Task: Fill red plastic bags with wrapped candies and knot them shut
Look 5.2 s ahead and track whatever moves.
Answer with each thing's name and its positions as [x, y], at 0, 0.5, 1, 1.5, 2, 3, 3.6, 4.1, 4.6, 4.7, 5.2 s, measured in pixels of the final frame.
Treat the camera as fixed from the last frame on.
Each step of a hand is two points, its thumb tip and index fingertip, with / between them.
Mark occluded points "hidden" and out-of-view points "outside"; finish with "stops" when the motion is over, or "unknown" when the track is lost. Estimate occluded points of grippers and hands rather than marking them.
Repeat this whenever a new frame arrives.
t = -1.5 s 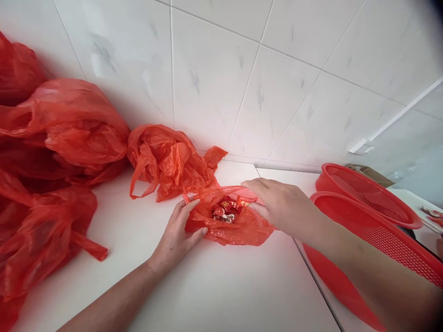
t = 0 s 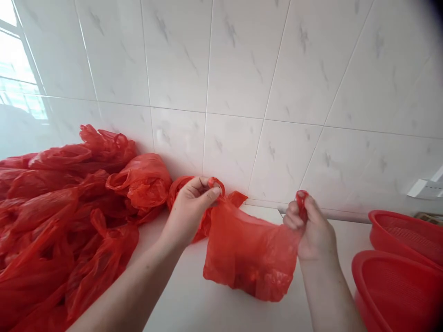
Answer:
red plastic bag: [251, 254] [256, 257] [248, 254] [248, 259] [258, 264] [272, 272] [260, 274] [111, 248] [64, 247] [59, 243] [122, 239]
red plastic bag: [236, 199] [236, 199] [236, 199] [236, 199] [236, 199] [236, 199] [236, 199] [236, 199] [236, 199] [236, 199] [239, 220]
left hand: [221, 188]/[217, 190] [251, 221]/[252, 209] [232, 223]/[230, 228] [234, 231]/[230, 235] [233, 287]/[229, 292] [243, 270]/[255, 253] [229, 264]/[245, 257] [124, 217]/[142, 203] [55, 257]/[84, 226] [51, 251]/[72, 230] [231, 272]/[237, 251]
right hand: [309, 193]/[299, 197] [241, 218]/[244, 239] [258, 217]/[244, 235] [250, 227]/[240, 228] [261, 221]/[256, 219] [290, 200]/[294, 221] [293, 201]/[299, 225] unknown

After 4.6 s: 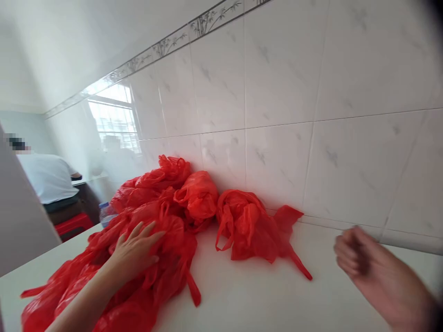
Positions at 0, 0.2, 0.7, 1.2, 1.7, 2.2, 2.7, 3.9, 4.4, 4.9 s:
red plastic bag: [158, 242] [155, 238] [194, 243] stops
red plastic bag: [286, 229] [286, 229] [298, 241] [329, 281] [325, 288] [312, 273] [360, 288] [326, 310] outside outside
left hand: [152, 247]/[165, 228] [150, 242]/[159, 229] [292, 303]/[298, 280] [299, 284]/[301, 281] [276, 247]/[273, 247] [255, 231]/[250, 234] [318, 314]/[338, 291] [297, 291]/[301, 279] [290, 313]/[323, 311] [283, 318]/[323, 320]

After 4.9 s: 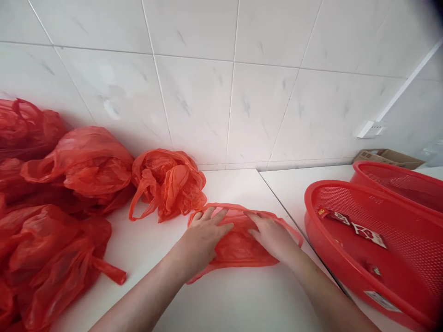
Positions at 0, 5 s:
handful of red and white wrapped candies: [354, 227] [320, 196]
left hand: [208, 246]/[234, 232] [204, 232]/[195, 218]
right hand: [254, 228]/[246, 216] [313, 199]/[304, 195]

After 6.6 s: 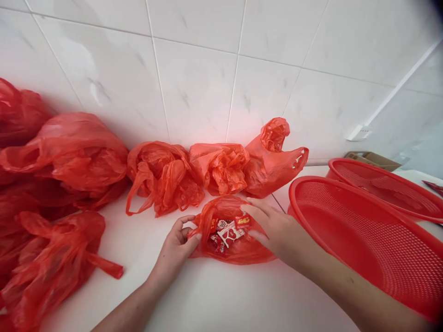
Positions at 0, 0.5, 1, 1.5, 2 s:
red plastic bag: [232, 232] [242, 231] [253, 212] [242, 233] [243, 227]
small red and gold wrapped candy: [242, 221] [234, 216] hidden hidden hidden
left hand: [203, 232]/[197, 219] [203, 229]/[200, 220] [175, 163]/[170, 168] [158, 148]/[155, 155] [179, 161]/[176, 159]
right hand: [256, 226]/[245, 211] [280, 268]/[282, 238] [326, 173]/[319, 159] [301, 152]/[289, 154] [297, 161]/[270, 162]

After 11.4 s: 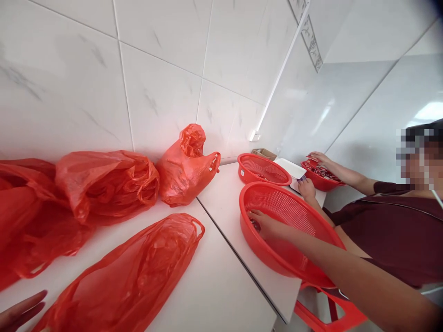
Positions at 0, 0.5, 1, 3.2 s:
red plastic bag: [132, 277] [132, 277] [132, 277] [141, 285]
handful of red wrapped candies: hidden hidden [261, 206] [130, 286]

